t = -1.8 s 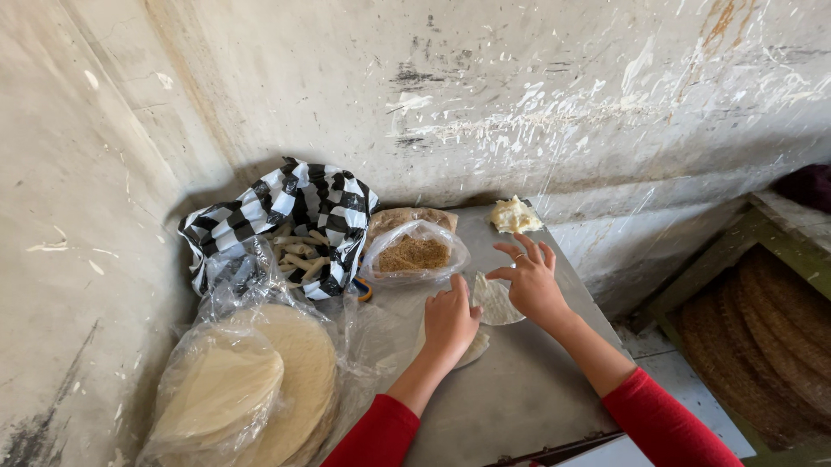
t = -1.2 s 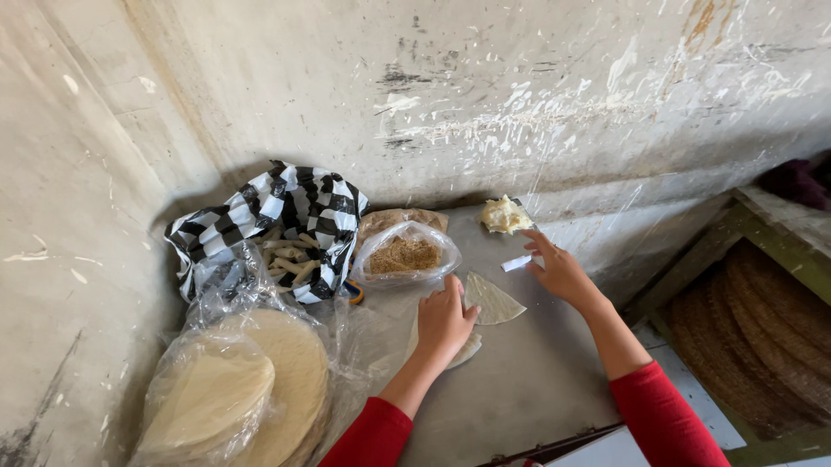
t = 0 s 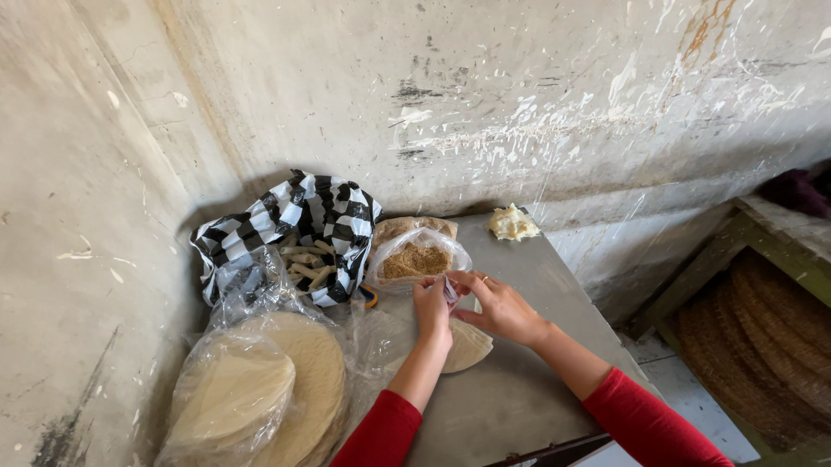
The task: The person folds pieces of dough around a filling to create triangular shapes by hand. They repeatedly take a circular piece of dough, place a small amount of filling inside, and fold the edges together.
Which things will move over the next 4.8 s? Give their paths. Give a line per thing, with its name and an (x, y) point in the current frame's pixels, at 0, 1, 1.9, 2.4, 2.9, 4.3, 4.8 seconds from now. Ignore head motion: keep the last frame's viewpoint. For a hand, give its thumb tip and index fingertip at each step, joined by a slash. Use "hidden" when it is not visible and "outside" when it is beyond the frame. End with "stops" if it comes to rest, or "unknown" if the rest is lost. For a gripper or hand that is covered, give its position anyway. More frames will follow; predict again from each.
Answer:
triangular dough wrapper: (467, 306) (467, 306) (467, 306) (467, 306) (467, 306) (529, 293) (535, 289)
small white scoop: (449, 291) hidden (491, 289) (514, 310) (528, 276) (540, 265) (540, 265)
left hand: (443, 276)/(438, 280) (480, 320)/(468, 309) (481, 320)/(463, 311) (480, 319)/(469, 312) (482, 319)/(473, 308) (486, 317)/(478, 303) (490, 323)/(490, 301)
right hand: (456, 312)/(452, 271) (428, 272)/(429, 239) (501, 293)/(511, 266) (532, 304)/(505, 281) (541, 276)/(533, 243) (522, 304)/(521, 261) (518, 300)/(517, 261)

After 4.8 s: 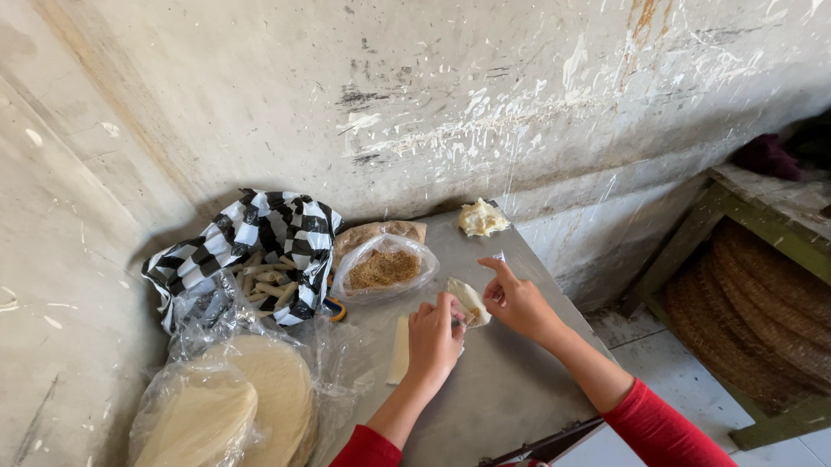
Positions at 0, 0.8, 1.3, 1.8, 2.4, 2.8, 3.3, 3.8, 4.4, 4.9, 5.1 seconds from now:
triangular dough wrapper: (469, 302) (459, 300) (459, 300) (463, 301) (457, 299) (456, 298) (459, 300) (452, 298) (448, 293) (442, 294) (441, 304)
left hand: (460, 327)/(457, 304) (464, 326)/(457, 307) (459, 327)/(461, 318) (453, 326)/(455, 326) (457, 317)/(456, 316) (463, 312)/(453, 314) (462, 314)/(461, 313) (460, 306)/(451, 307) (459, 307)/(454, 304) (446, 298)/(434, 286) (427, 289)/(414, 271)
right hand: (486, 301)/(481, 260) (475, 312)/(459, 280) (476, 312)/(460, 275) (479, 309)/(462, 273) (472, 320)/(461, 279) (466, 310)/(465, 274) (474, 307)/(466, 281) (470, 305)/(467, 275) (470, 302)/(454, 272) (471, 298)/(453, 270) (484, 311)/(451, 270)

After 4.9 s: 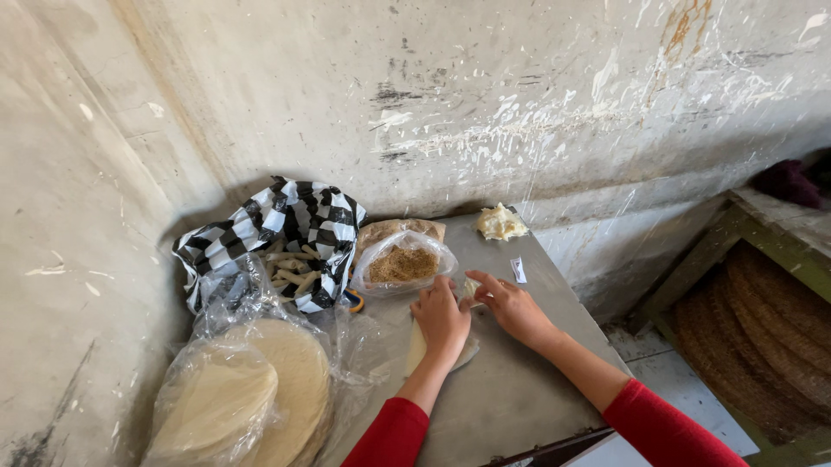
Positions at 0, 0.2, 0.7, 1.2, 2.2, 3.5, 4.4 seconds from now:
triangular dough wrapper: (469, 291) (471, 298) (471, 289) (479, 277) hidden hidden hidden
triangular dough wrapper: hidden hidden hidden hidden (430, 358) (490, 308) (483, 305)
left hand: (464, 299)/(453, 287) (447, 289)/(435, 271) (439, 278)/(420, 258) (474, 297)/(467, 283) (419, 278)/(414, 265) (475, 313)/(450, 308) (474, 317)/(460, 308)
right hand: (489, 300)/(473, 272) (501, 314)/(472, 272) (501, 300)/(478, 246) (472, 290)/(471, 238) (438, 354)/(428, 331) (504, 288)/(486, 276) (530, 255)/(501, 230)

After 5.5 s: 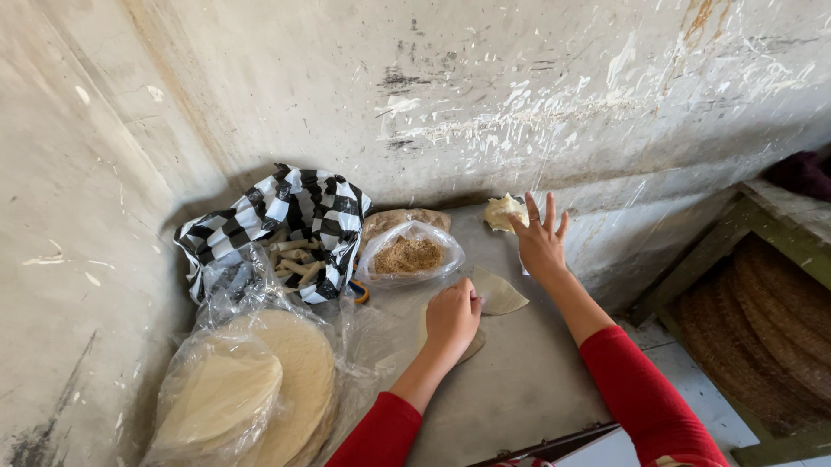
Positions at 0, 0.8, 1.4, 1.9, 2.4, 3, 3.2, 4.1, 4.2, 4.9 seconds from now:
right hand: (536, 241)/(510, 218) (513, 270)/(479, 265) (516, 294)/(477, 266) (524, 287)/(477, 264) (527, 275)/(490, 280) (514, 272)/(489, 264) (509, 251)/(490, 256) (515, 247)/(489, 273) (513, 250)/(491, 273) (476, 305)/(498, 279)

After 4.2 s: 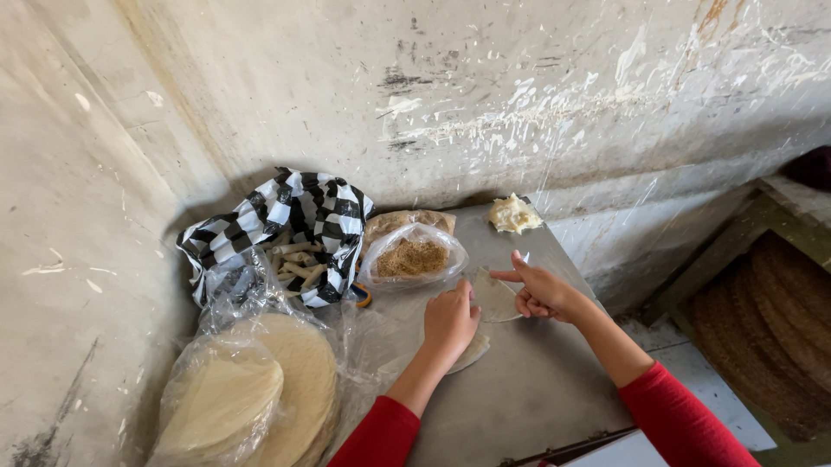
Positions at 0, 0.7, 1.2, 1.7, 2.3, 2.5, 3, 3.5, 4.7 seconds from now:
right hand: (516, 253)/(494, 276) (479, 309)/(501, 283) (521, 289)/(486, 273) (517, 306)/(474, 293) (524, 272)/(486, 264) (523, 274)/(488, 271) (524, 276)/(487, 272) (536, 296)/(493, 282) (530, 262)/(534, 224)

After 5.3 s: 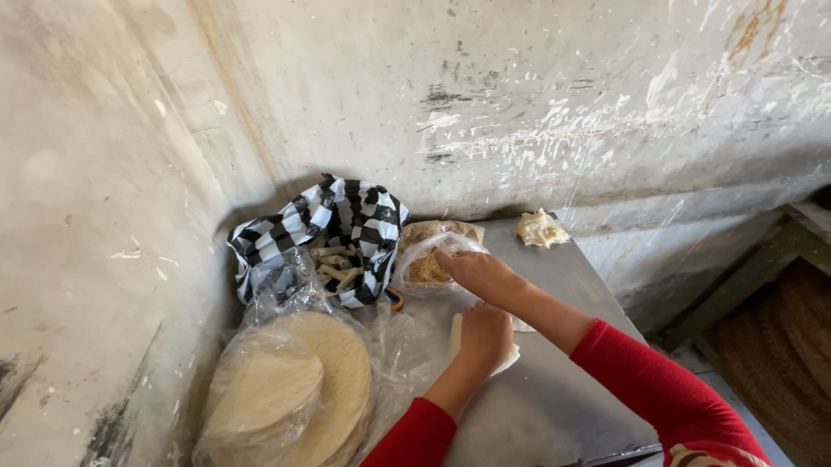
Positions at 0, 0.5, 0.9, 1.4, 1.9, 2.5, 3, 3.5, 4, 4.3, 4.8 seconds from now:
triangular dough wrapper: (523, 323) (523, 323) (523, 323) (523, 323) (523, 323) (523, 323) (535, 309) (534, 305) (529, 305) (528, 308) (526, 301)
left hand: (508, 336)/(503, 326) (502, 322)/(505, 318) (509, 322)/(495, 302) (505, 322)/(492, 301) (503, 319)/(491, 300) (504, 320)/(494, 300) (519, 331)/(508, 300) (524, 317)/(523, 314) (520, 314)/(514, 306) (521, 336)/(514, 312) (519, 314)/(515, 311)
right hand: (467, 272)/(442, 248) (452, 272)/(448, 250) (469, 267)/(470, 247) (549, 318)/(517, 287) (546, 312)/(502, 297) (563, 301)/(525, 267) (575, 287)/(572, 270) (552, 303)/(551, 283) (549, 298)/(554, 275) (538, 306)/(539, 275) (532, 323)/(524, 281)

